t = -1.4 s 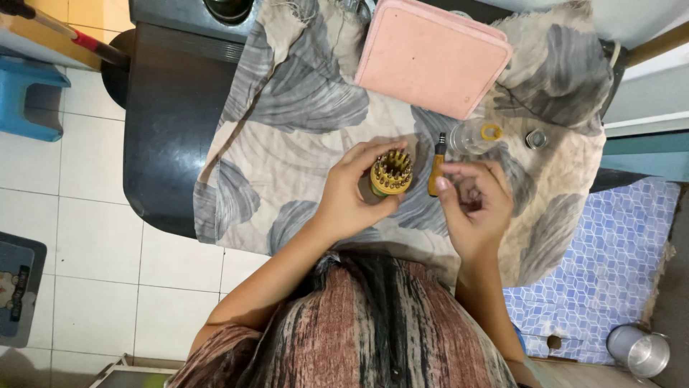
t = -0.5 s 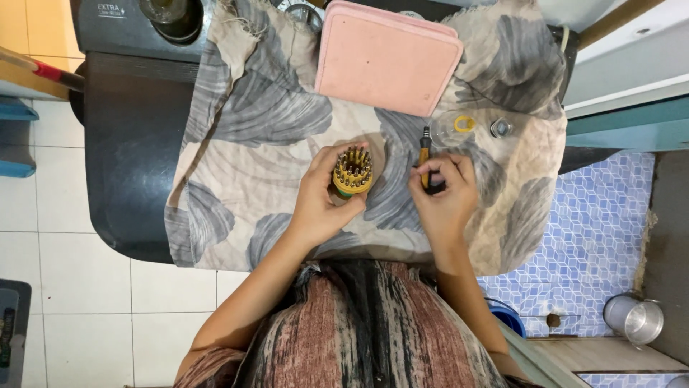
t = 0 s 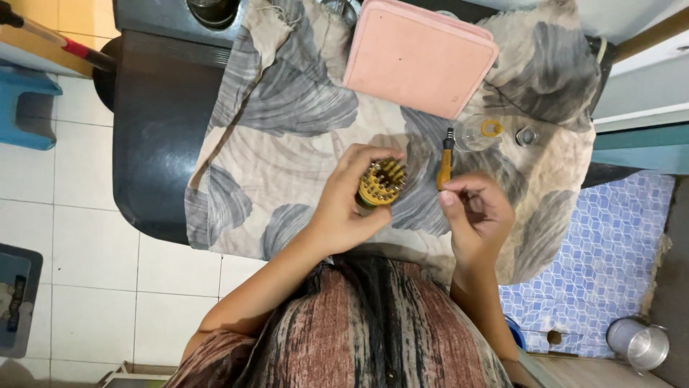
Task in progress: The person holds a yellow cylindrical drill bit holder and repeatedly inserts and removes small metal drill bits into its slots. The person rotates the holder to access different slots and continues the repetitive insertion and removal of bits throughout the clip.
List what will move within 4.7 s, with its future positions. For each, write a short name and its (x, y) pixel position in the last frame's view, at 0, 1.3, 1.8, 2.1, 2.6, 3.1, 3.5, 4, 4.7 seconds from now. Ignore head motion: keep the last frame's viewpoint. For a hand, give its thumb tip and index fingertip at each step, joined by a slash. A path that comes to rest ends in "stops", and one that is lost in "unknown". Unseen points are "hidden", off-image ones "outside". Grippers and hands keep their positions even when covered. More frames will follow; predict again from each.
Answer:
yellow cylindrical bit holder: (380, 183) (384, 188) (366, 171) (368, 171) (371, 177) (386, 191) (387, 187) (370, 177) (367, 176)
small metal bit: hidden (407, 179) (421, 162) stops
small metal bit: hidden hidden hidden hidden hidden (409, 196) (414, 194) (418, 158) (413, 154)
left hand: (383, 207)/(395, 155) (388, 213)/(399, 172) (371, 194)/(378, 148) (371, 197)/(383, 152) (373, 200)/(385, 156) (386, 214)/(405, 166) (385, 212)/(404, 162) (371, 200)/(385, 154) (370, 199)/(381, 152)
right hand: (445, 193)/(451, 187) (417, 186)/(417, 180) (427, 163)/(427, 159) (425, 157)/(425, 154) (456, 151)/(453, 142) (415, 201)/(422, 187) (425, 193)/(427, 189) (422, 164)/(426, 156) (417, 160)/(424, 147)

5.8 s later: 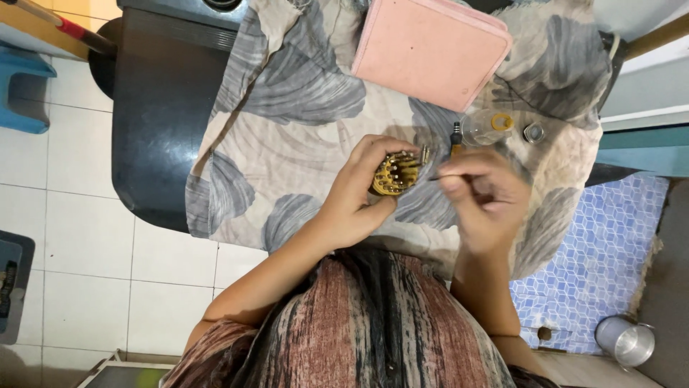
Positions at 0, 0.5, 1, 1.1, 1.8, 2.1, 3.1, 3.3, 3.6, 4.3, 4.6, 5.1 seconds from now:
yellow cylindrical bit holder: (394, 175) (384, 165) (383, 164) (383, 164) (390, 176) (396, 186) (371, 168) (373, 169) (372, 169) (381, 178) (394, 189) (379, 177)
small metal bit: (434, 178) (431, 146) (419, 148) (418, 148) (420, 155) hidden hidden hidden hidden hidden hidden hidden
small metal bit: hidden hidden hidden hidden hidden (423, 182) (415, 157) (414, 155) (415, 159) hidden hidden hidden
small metal bit: hidden hidden hidden hidden hidden hidden hidden hidden hidden hidden (416, 178) (444, 142)
left hand: (385, 197)/(409, 149) (384, 190)/(395, 142) (384, 187)/(393, 139) (383, 188)/(395, 140) (388, 200)/(407, 153) (398, 214)/(415, 162) (390, 184)/(385, 146) (393, 186)/(388, 148) (391, 187)/(388, 149) (399, 201)/(401, 157) (404, 214)/(410, 164) (392, 198)/(396, 157)
right hand: (445, 175)/(447, 174) (436, 151)/(438, 143) (424, 151)/(426, 143) (423, 151)/(426, 143) (449, 169)/(451, 156) (424, 188)/(438, 174) (422, 152)/(425, 147) (417, 153)/(421, 145) (420, 148)/(422, 138) (444, 157)/(445, 149) (419, 187)/(432, 171) (457, 148)/(468, 130)

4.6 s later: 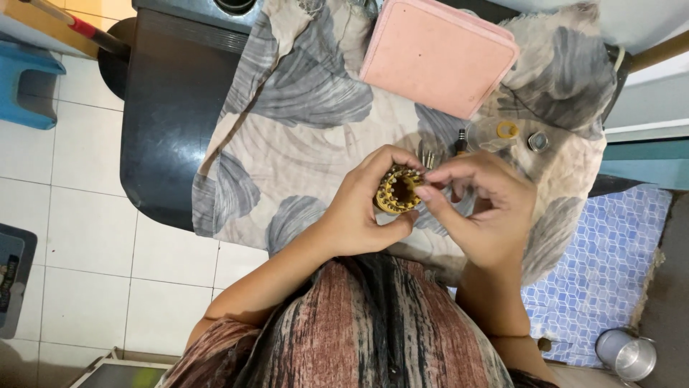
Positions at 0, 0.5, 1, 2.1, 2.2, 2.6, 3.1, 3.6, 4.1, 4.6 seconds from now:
yellow cylindrical bit holder: (398, 191) (383, 178) (376, 174) (380, 177) (387, 182) (397, 188) (373, 172) (369, 169) (370, 170) (389, 189)
small metal bit: (420, 180) (448, 145) (413, 151) hidden hidden hidden hidden hidden hidden hidden
small metal bit: hidden hidden hidden hidden hidden (418, 175) (433, 147) (404, 151) hidden hidden
left hand: (407, 215)/(415, 167) (395, 200)/(400, 159) (392, 194)/(386, 153) (397, 201)/(389, 155) (403, 209)/(402, 160) (400, 214)/(416, 166) (384, 196)/(389, 150) (382, 194)/(385, 147) (383, 195)/(388, 146) (398, 216)/(411, 148)
right hand: (423, 189)/(436, 174) (461, 151)/(472, 133) (417, 156)/(418, 145) (458, 146)/(457, 134) (449, 169)/(447, 158) (423, 182)/(430, 165) (440, 148)/(445, 132) (412, 157)/(408, 146) (421, 145)/(421, 134) (422, 186)/(427, 168)

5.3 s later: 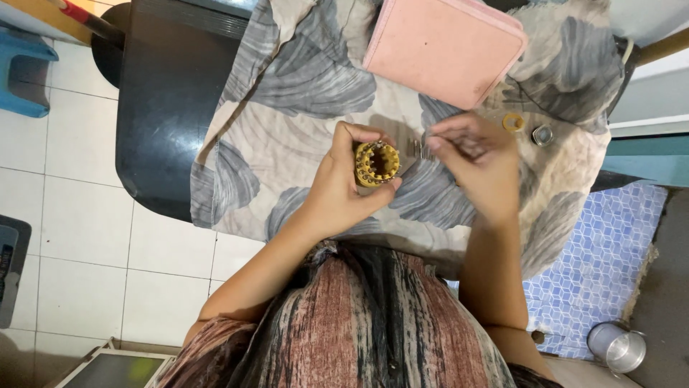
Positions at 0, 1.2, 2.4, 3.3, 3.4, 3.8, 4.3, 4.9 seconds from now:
yellow cylindrical bit holder: (377, 164) (383, 162) (372, 157) (370, 157) (370, 156) (393, 169) (398, 175) (393, 166)
small metal bit: hidden hidden hidden hidden hidden hidden (457, 153) (443, 166)
left hand: (397, 181)/(371, 138) (396, 187)/(396, 133) (380, 184)/(387, 122) (381, 184)/(387, 122) (380, 184)/(386, 121) (391, 202)/(407, 124) (398, 207)/(415, 130) (396, 193)/(409, 126)
right hand: (430, 142)/(434, 130) (472, 129)/(468, 119) (412, 140)/(412, 131) (404, 147)/(405, 131) (412, 146)/(408, 124) (448, 168)/(450, 148) (473, 153)/(480, 144) (443, 173)/(447, 161)

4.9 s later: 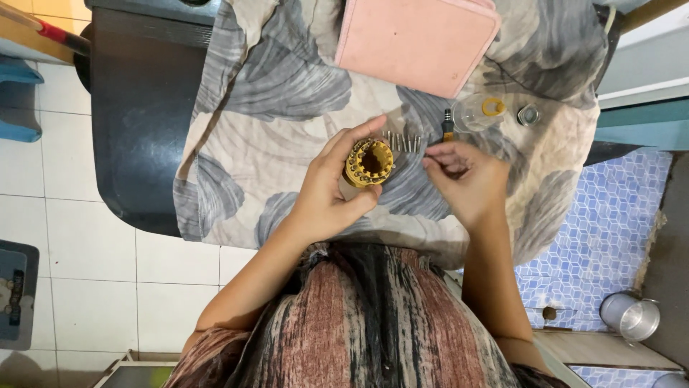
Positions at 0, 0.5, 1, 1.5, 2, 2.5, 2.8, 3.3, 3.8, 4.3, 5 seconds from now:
yellow cylindrical bit holder: (369, 163) (368, 163) (373, 170) (384, 185) (373, 174) (370, 169) (368, 167) (374, 180) (374, 194) (358, 176) (359, 176)
small metal bit: (424, 157) (421, 141) (421, 143) hidden hidden hidden hidden hidden hidden hidden hidden
small metal bit: hidden hidden hidden (393, 166) (439, 148) (420, 163) (419, 160) hidden hidden hidden hidden
small metal bit: hidden hidden hidden hidden hidden hidden hidden hidden (376, 176) (418, 158) (411, 161)
left hand: (375, 190)/(382, 120) (374, 191)/(381, 119) (375, 200)/(387, 121) (384, 213)/(400, 137) (373, 203)/(391, 129) (372, 197)/(386, 126) (370, 196)/(384, 123) (381, 210)/(395, 131) (401, 217)/(398, 136) (388, 198)/(377, 123) (388, 197)/(378, 124)
right hand: (428, 163)/(431, 151) (426, 142)/(432, 133) (467, 146)/(459, 134) (403, 170)/(404, 151) (446, 154)/(450, 137) (423, 166)/(434, 161) (421, 166)/(431, 162) (430, 171)/(435, 151) (389, 179)/(386, 162) (423, 163)/(426, 149) (414, 167)/(420, 158)

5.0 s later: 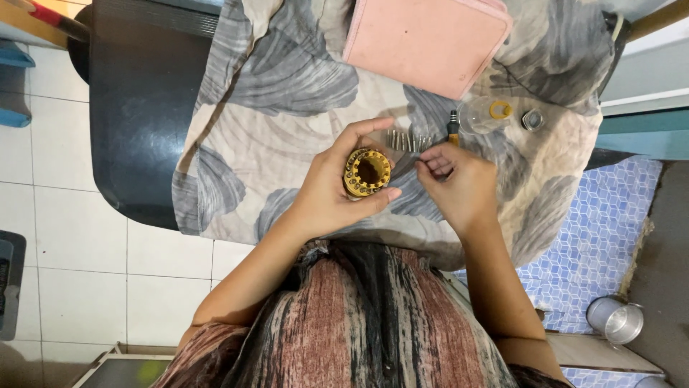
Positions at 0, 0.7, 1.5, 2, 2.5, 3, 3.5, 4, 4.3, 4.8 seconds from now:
yellow cylindrical bit holder: (367, 172) (373, 184) (373, 170) (369, 170) (378, 170) (397, 172) (402, 176) (405, 176) (403, 177) (384, 176)
small metal bit: hidden (389, 164) (426, 162) (417, 161) (427, 164) hidden hidden hidden hidden hidden
small metal bit: hidden hidden hidden hidden hidden hidden (424, 189) (425, 185) (423, 183) (421, 175)
left hand: (396, 194)/(389, 121) (396, 210)/(397, 122) (396, 197)/(397, 117) (393, 194)/(392, 116) (405, 197)/(404, 119) (412, 200)/(412, 127) (419, 199)/(413, 145) (421, 194)/(407, 142) (422, 196)/(403, 145) (413, 192)/(385, 146)
right hand: (419, 165)/(426, 156) (398, 170)/(390, 147) (432, 170)/(437, 157) (415, 168)/(427, 166) (477, 156)/(483, 150) (436, 181)/(439, 168) (431, 195)/(440, 182) (431, 188)/(434, 174) (426, 186)/(436, 174) (432, 179)/(430, 166)

